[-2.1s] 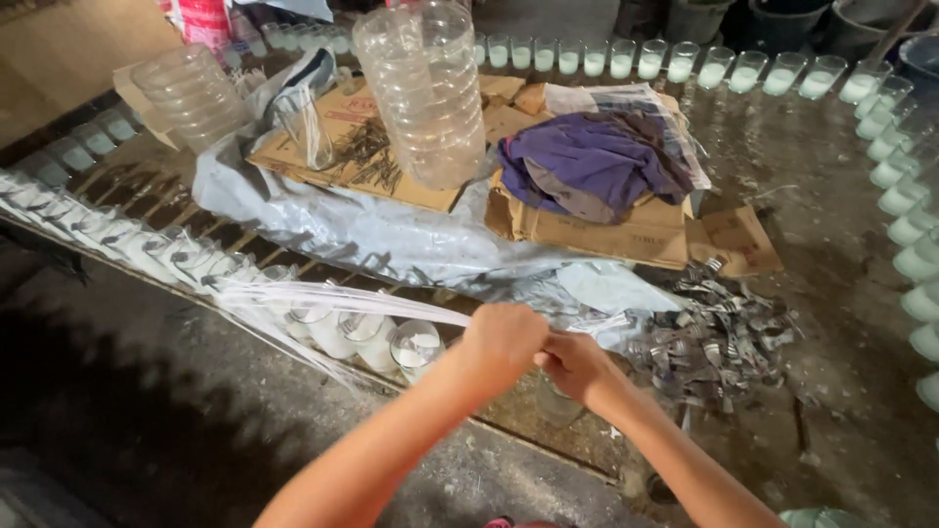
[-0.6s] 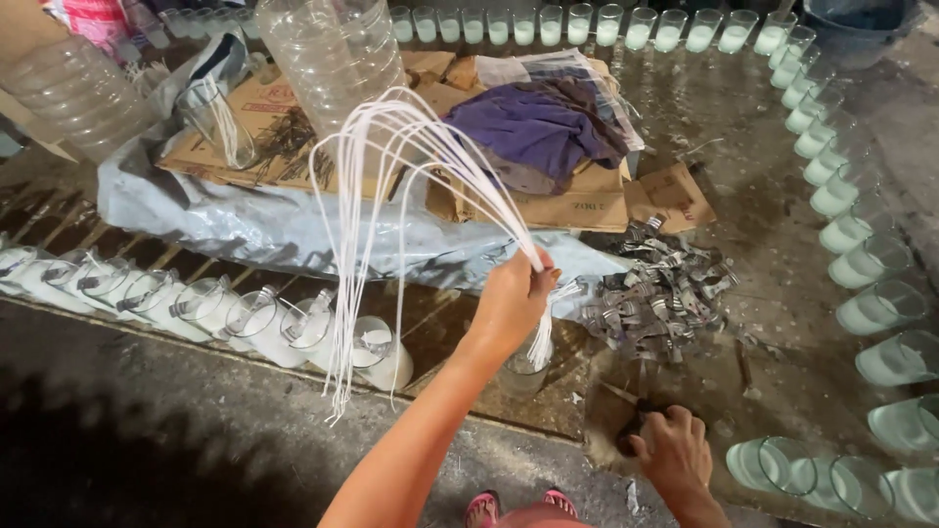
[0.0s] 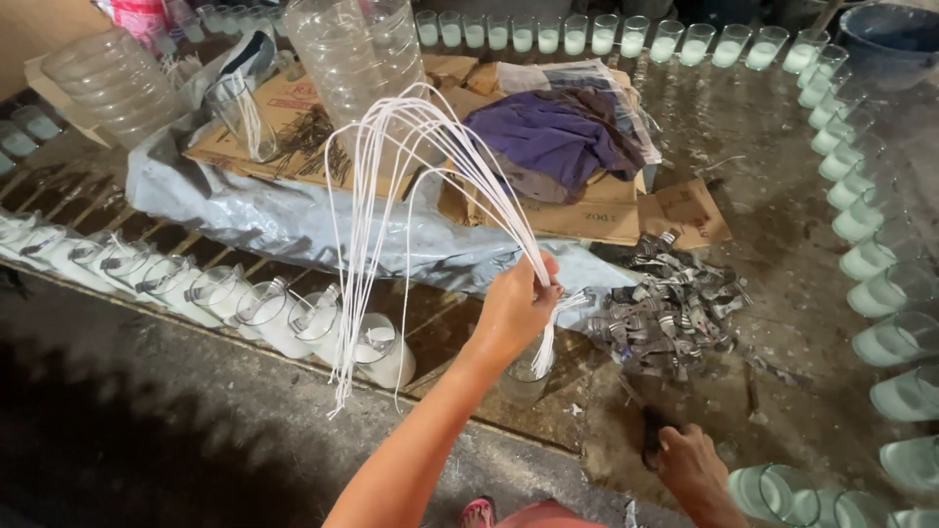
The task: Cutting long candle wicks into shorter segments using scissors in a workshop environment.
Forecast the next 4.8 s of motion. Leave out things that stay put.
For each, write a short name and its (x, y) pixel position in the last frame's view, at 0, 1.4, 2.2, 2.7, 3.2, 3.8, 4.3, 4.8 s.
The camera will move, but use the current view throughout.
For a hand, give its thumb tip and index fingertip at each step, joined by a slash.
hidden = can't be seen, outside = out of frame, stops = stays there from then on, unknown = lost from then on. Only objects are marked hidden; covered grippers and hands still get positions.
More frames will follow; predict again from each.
bundle of long white wicks: (425, 120) (455, 146) (458, 201) (443, 192) (436, 197) (419, 190) (398, 189) (385, 194)
black-handled scissors: (650, 428) (603, 370) (589, 368) (586, 365) stops
left hand: (553, 289)/(551, 277) (567, 329)/(558, 335) (567, 329)/(562, 332) (566, 323)/(562, 329) (568, 323)/(563, 331) (569, 320)/(562, 330) (564, 320)/(558, 327) (559, 317)/(557, 323)
right hand: (666, 453)/(668, 454) (624, 394)/(613, 351) (605, 393)/(595, 351) (602, 386)/(595, 356) (601, 383)/(593, 357) (604, 383)/(595, 342) (608, 382)/(595, 338) (600, 382)/(588, 338)

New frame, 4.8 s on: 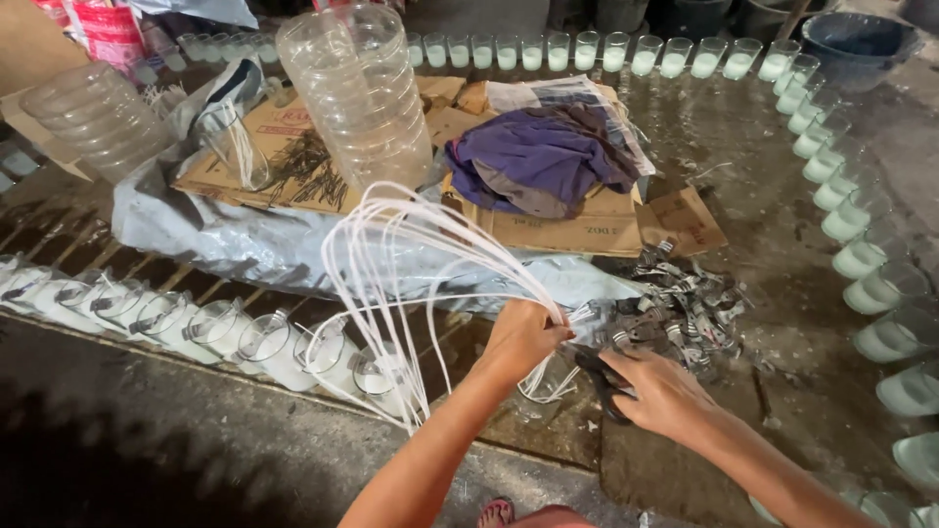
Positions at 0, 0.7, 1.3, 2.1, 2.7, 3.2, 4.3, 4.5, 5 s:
bundle of long white wicks: (389, 217) (383, 227) (369, 216) (370, 208) (324, 215) (290, 241) (430, 228) (447, 226) (479, 291)
black-handled scissors: (597, 375) (591, 376) (597, 378) (591, 377) (620, 409) hidden (630, 430) stops
left hand: (571, 332)/(569, 338) (573, 336)/(572, 343) (563, 328)/(562, 340) (565, 328)/(565, 335) (546, 328)/(542, 343) (527, 333)/(525, 336) (566, 355)/(558, 357) (566, 353)/(557, 358) (553, 355)/(535, 299)
right hand: (616, 395)/(599, 351) (606, 399)/(598, 365) (618, 398)/(602, 357) (610, 395)/(595, 366) (629, 444)/(640, 431) (516, 382)/(541, 322) (528, 296)/(540, 296) (534, 307)/(551, 308) (558, 355)/(560, 354)

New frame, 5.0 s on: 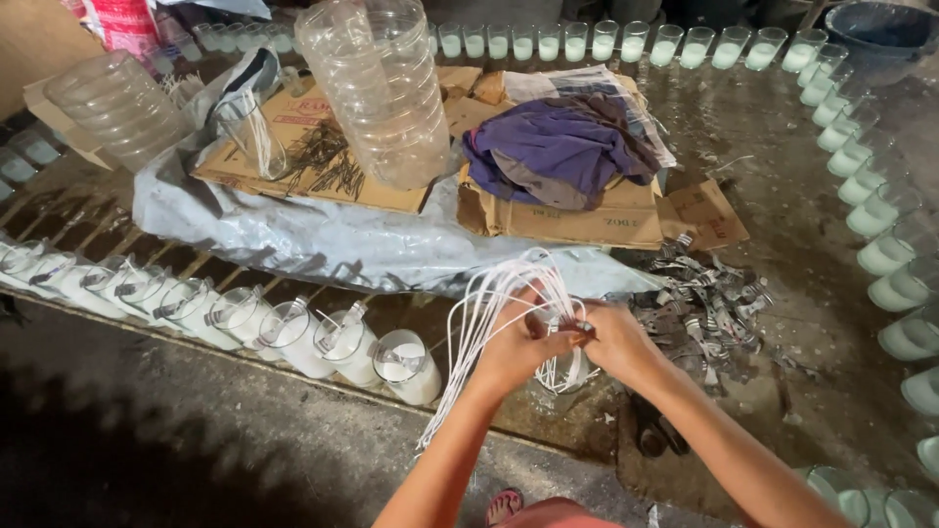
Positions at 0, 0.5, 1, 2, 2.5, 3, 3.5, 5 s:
bundle of long white wicks: (496, 282) (512, 304) (526, 300) (529, 293) (529, 291) (532, 296) (529, 296) (512, 291)
black-handled scissors: (650, 425) (650, 425) (643, 413) (665, 377) (629, 366) (627, 366) (630, 369) (621, 367)
left hand: (572, 346)/(553, 290) (585, 330)/(585, 329) (575, 340)/(600, 323) (585, 335)/(583, 340) (589, 331)/(587, 335) (596, 343)/(578, 343) (585, 332)/(587, 344) (582, 332)/(583, 336)
right hand: (574, 347)/(577, 345) (577, 358)/(582, 343) (650, 451)/(659, 450) (693, 408)/(671, 373) (645, 390)/(625, 343) (639, 388)/(621, 347) (649, 389)/(627, 345) (649, 393)/(626, 352)

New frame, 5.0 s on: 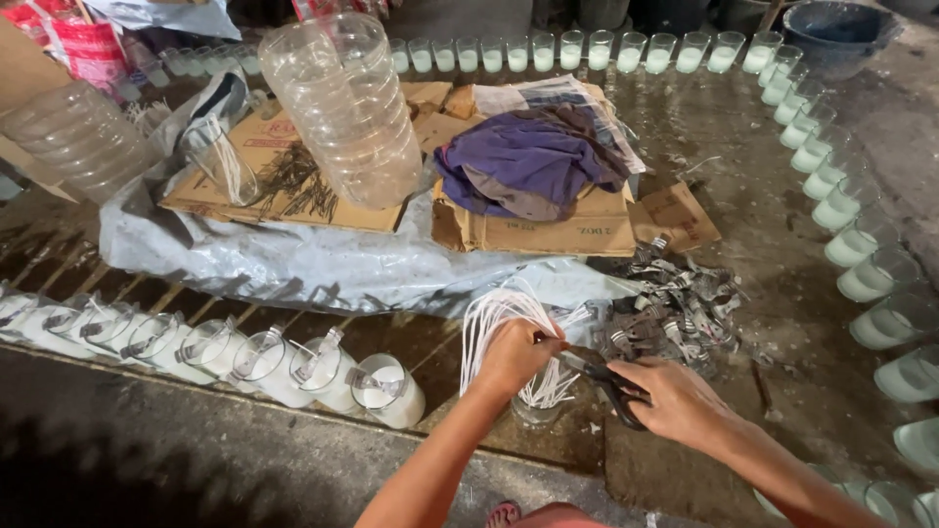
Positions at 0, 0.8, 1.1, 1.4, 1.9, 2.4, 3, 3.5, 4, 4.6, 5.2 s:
bundle of long white wicks: (491, 307) (492, 316) (485, 315) (483, 312) (480, 317) (481, 317) (475, 319) (442, 322) (406, 341) (400, 342) (438, 336)
black-handled scissors: (603, 378) (593, 380) (600, 378) (600, 382) (601, 385) (598, 384) (602, 384) (631, 402) (630, 433) stops
left hand: (563, 344)/(565, 348) (567, 341)/(568, 353) (564, 340)/(562, 348) (559, 338)/(563, 339) (563, 338)/(562, 339) (566, 336)/(564, 338) (563, 333)/(564, 335) (543, 332)/(541, 331) (514, 341)/(515, 336) (512, 341)/(508, 335) (549, 354)/(542, 348)
right hand: (634, 401)/(609, 360) (608, 398)/(593, 357) (623, 402)/(602, 366) (616, 406)/(602, 368) (620, 404)/(605, 362) (607, 403)/(596, 359) (613, 399)/(592, 362) (649, 418)/(643, 414) (523, 417)/(564, 346) (523, 351)/(524, 347) (500, 359)/(495, 316)

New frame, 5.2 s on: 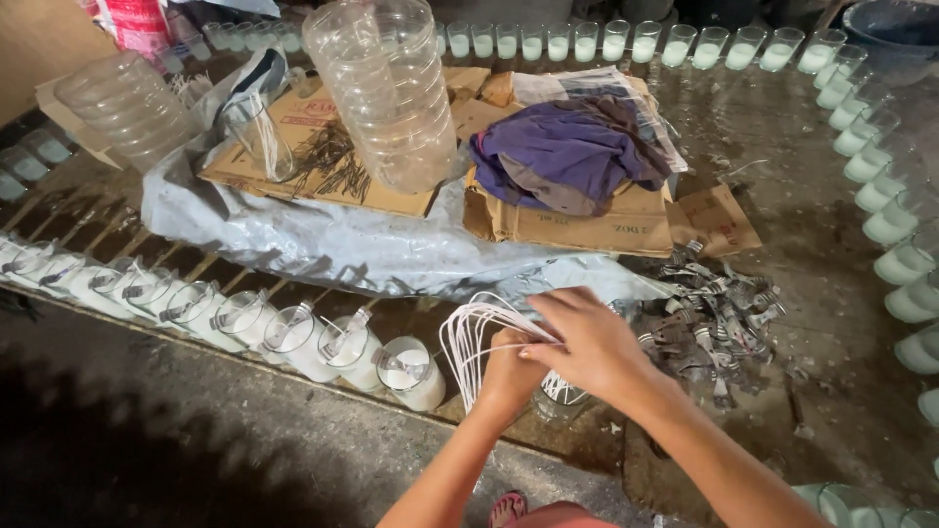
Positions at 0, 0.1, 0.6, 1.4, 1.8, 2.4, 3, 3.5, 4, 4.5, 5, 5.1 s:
bundle of long white wicks: (467, 323) (464, 323) (474, 324) (505, 358) (508, 411) (487, 440) (517, 406) (326, 380) (525, 187) (552, 191) (533, 193) (544, 192)
black-handled scissors: (664, 436) (664, 436) (664, 436) (664, 436) (664, 436) (664, 436) (664, 436) (664, 436) (664, 436) (664, 436) (664, 436) (658, 411)
left hand: (578, 349)/(570, 342) (575, 355)/(568, 345) (560, 380)/(558, 365) (518, 347)/(541, 372) (552, 374)/(557, 399) (561, 414)/(537, 424) (507, 443)/(527, 386) (461, 354)/(502, 356) (562, 289)/(564, 286) (575, 302)/(572, 306) (566, 331)/(567, 327) (566, 334)/(567, 332)
right hand: (528, 350)/(525, 306) (521, 351)/(515, 310) (522, 321)/(526, 334) (583, 342)/(597, 344) (596, 349)/(586, 359) (586, 387)/(584, 406) (582, 382)/(581, 394) (590, 388)/(551, 374) (555, 368)/(569, 371) (562, 385)/(582, 381) (677, 405)/(686, 427) (675, 442)/(689, 442)

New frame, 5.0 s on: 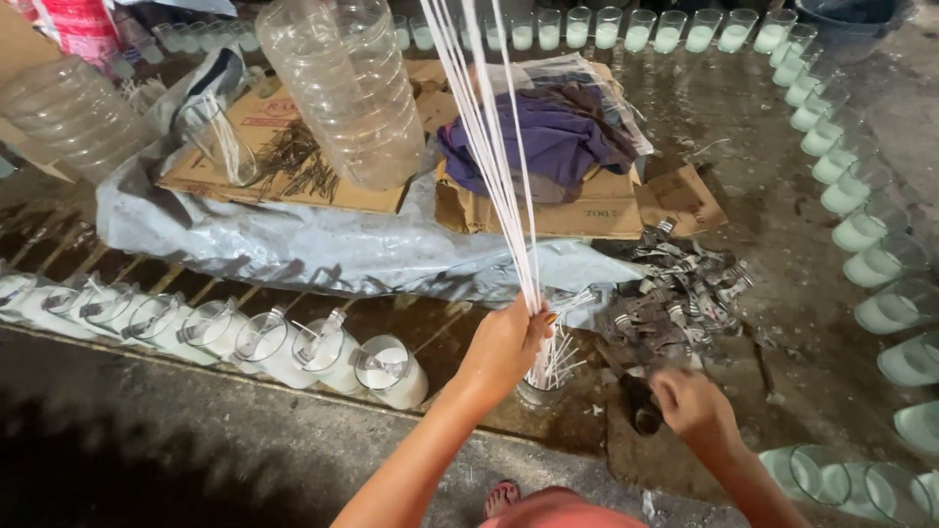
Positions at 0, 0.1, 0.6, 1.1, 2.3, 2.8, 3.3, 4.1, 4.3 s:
bundle of long white wicks: (502, 183) (513, 181) (527, 192) (508, 199) (536, 190) (498, 192) (475, 197) (420, 196) (427, 190)
black-handled scissors: (635, 396) (635, 391) (629, 397) (657, 409) (596, 422) (585, 424) (581, 419) stops
left hand: (544, 319)/(544, 315) (544, 322)/(545, 319) (548, 341)/(547, 335) (546, 352)/(534, 363) (547, 350)/(537, 353) (547, 350)/(539, 353) (545, 346)/(538, 352) (547, 345)/(542, 351) (541, 341)/(535, 351)
right hand: (656, 384)/(666, 403) (658, 419)/(670, 418) (646, 409)/(654, 399) (668, 429)/(663, 391) (613, 404)/(589, 365) (604, 404)/(582, 360) (600, 403)/(586, 374) (607, 406)/(588, 352) (592, 401)/(584, 365)

